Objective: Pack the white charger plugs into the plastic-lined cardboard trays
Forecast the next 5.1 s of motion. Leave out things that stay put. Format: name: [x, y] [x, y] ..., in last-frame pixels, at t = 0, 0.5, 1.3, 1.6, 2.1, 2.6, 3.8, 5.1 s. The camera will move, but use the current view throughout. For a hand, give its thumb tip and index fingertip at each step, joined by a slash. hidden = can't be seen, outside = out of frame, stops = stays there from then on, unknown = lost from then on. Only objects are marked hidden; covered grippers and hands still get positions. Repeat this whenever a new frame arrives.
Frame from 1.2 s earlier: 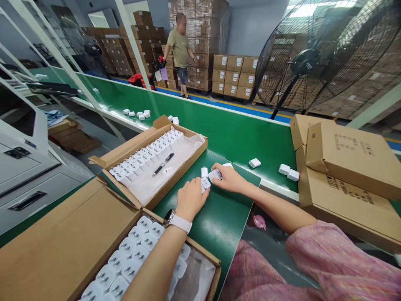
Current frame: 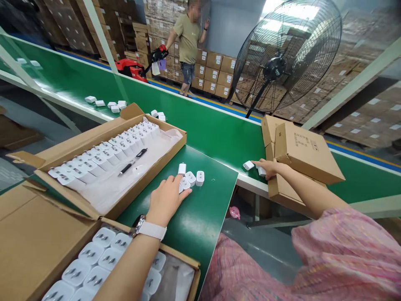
white charger plug: [200, 177] [200, 177] [200, 177] [200, 177] [200, 177] [197, 177] [194, 210] [195, 220]
white charger plug: [190, 178] [190, 178] [190, 178] [190, 178] [190, 178] [189, 180] [187, 201] [186, 228]
white charger plug: [182, 169] [182, 169] [183, 168] [161, 169] [161, 202] hidden hidden hidden
white charger plug: [248, 166] [243, 164] [192, 150] [214, 163] [217, 173] [204, 175] [199, 223] [202, 213]
white charger plug: [261, 171] [237, 170] [190, 169] stops
left hand: [189, 189]/[182, 179] [191, 190]/[182, 179] [185, 168]/[179, 170] [162, 171]/[158, 164] [164, 208]/[159, 197] [188, 197]/[176, 179] unknown
right hand: [265, 178]/[251, 163] [240, 165]/[246, 162] [189, 149]/[189, 154] [209, 156]/[209, 164] [214, 162]/[214, 172] [198, 187]/[189, 173] [190, 199]/[183, 202] [197, 226]/[187, 200]

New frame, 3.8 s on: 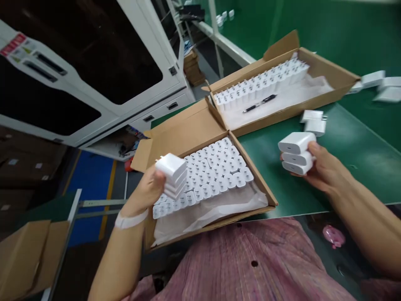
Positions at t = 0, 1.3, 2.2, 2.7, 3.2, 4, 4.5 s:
white charger plug: [296, 156] [288, 165] hidden hidden hidden hidden hidden
white charger plug: [296, 143] [281, 161] hidden hidden hidden hidden hidden
white charger plug: [294, 167] [302, 165] hidden hidden hidden hidden hidden
white charger plug: [312, 116] [312, 116] [312, 116] [312, 116] [302, 114] [304, 126] [300, 120]
white charger plug: [315, 127] [315, 127] [315, 127] [315, 127] [308, 127] [308, 136] [306, 137]
stack of white charger plugs: [172, 175] hidden [218, 206] [212, 199] [214, 197] hidden hidden
left hand: [162, 171]/[179, 169] [286, 183]/[277, 151] [217, 210]/[217, 196] [209, 205]/[213, 184] [279, 146]/[292, 133] [303, 139]/[319, 128] [300, 146]/[315, 126]
right hand: [304, 141]/[287, 144] [289, 170]/[291, 146] [329, 153]/[331, 148] [321, 151]/[325, 143] [300, 135]/[299, 118] [363, 134]/[373, 115] outside

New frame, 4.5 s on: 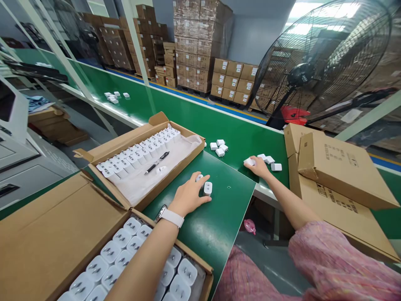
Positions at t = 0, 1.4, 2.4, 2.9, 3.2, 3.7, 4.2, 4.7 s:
white charger plug: hidden [286, 173] [276, 167] [220, 164] [218, 164] [226, 185] stops
white charger plug: hidden [279, 165] [274, 161] [212, 158] [192, 175] [192, 175] [193, 174] [191, 177]
left hand: [209, 197]/[209, 178] [205, 194]/[204, 186] [206, 197]/[204, 187] [208, 199]/[207, 181] [208, 198]/[207, 182] [211, 187]/[208, 179] [184, 185]/[192, 170] [189, 182]/[188, 175]
right hand: [244, 164]/[247, 160] [249, 178]/[235, 164] [274, 172]/[271, 156] [219, 173]/[208, 152] [214, 168]/[210, 162] [228, 173]/[227, 177] [264, 170]/[276, 168] [265, 173]/[273, 172]

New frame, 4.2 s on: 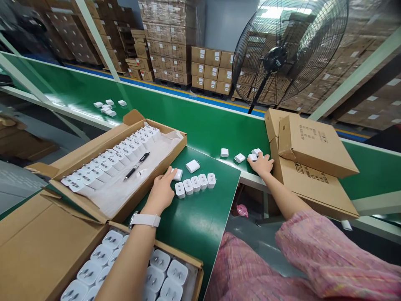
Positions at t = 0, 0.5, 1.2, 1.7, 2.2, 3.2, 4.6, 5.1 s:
white charger plug: [211, 180] [211, 180] [211, 180] [193, 182] [200, 209] outside hidden hidden
white charger plug: [177, 174] [175, 178] [163, 197] hidden hidden hidden hidden hidden
stack of white charger plugs: [188, 186] [188, 186] [174, 192] [174, 188] [135, 236] outside outside hidden
stack of white charger plugs: hidden hidden [203, 180] [213, 175] stops
left hand: [168, 187]/[176, 170] [172, 183]/[172, 175] [173, 203]/[165, 184] [179, 191]/[173, 185] [97, 233]/[132, 233] unknown
right hand: [248, 158]/[259, 155] [249, 161]/[256, 159] [200, 194]/[194, 173] [188, 191]/[186, 181] [203, 192]/[195, 196] outside unknown

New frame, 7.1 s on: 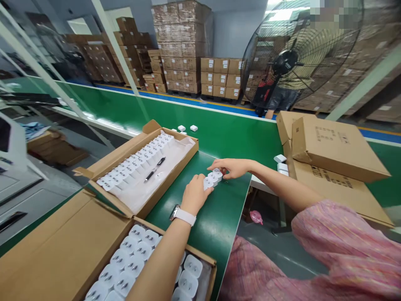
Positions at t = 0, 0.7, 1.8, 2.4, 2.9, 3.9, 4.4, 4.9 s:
stack of white charger plugs: [211, 179] [209, 179] [210, 180] [210, 180] [210, 180] [178, 210] hidden outside
white charger plug: [283, 173] [275, 167] [192, 165] [194, 166] [189, 190] hidden hidden hidden
white charger plug: [280, 158] [280, 158] [280, 158] [253, 154] [227, 165] [221, 197] [214, 201] outside
left hand: [210, 189]/[205, 182] [210, 185]/[205, 180] [196, 170]/[196, 169] [195, 171]/[192, 165] [192, 195]/[190, 184] [164, 190]/[181, 198] unknown
right hand: [226, 174]/[209, 169] [279, 171]/[271, 163] [241, 160]/[236, 157] [251, 159]/[248, 151] [229, 174]/[219, 165] [212, 183]/[207, 193] [211, 214]/[203, 195] outside/[215, 300]

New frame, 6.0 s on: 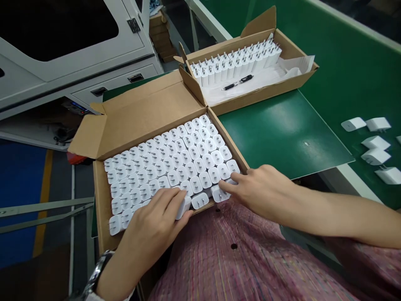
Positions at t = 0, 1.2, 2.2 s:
stack of white charger plugs: [183, 206] [154, 209] [177, 210]
left hand: [189, 210]/[187, 193] [157, 221]/[162, 194] [179, 219]/[176, 205]
right hand: [239, 190]/[226, 188] [254, 150]/[268, 148] [270, 156]/[265, 140]

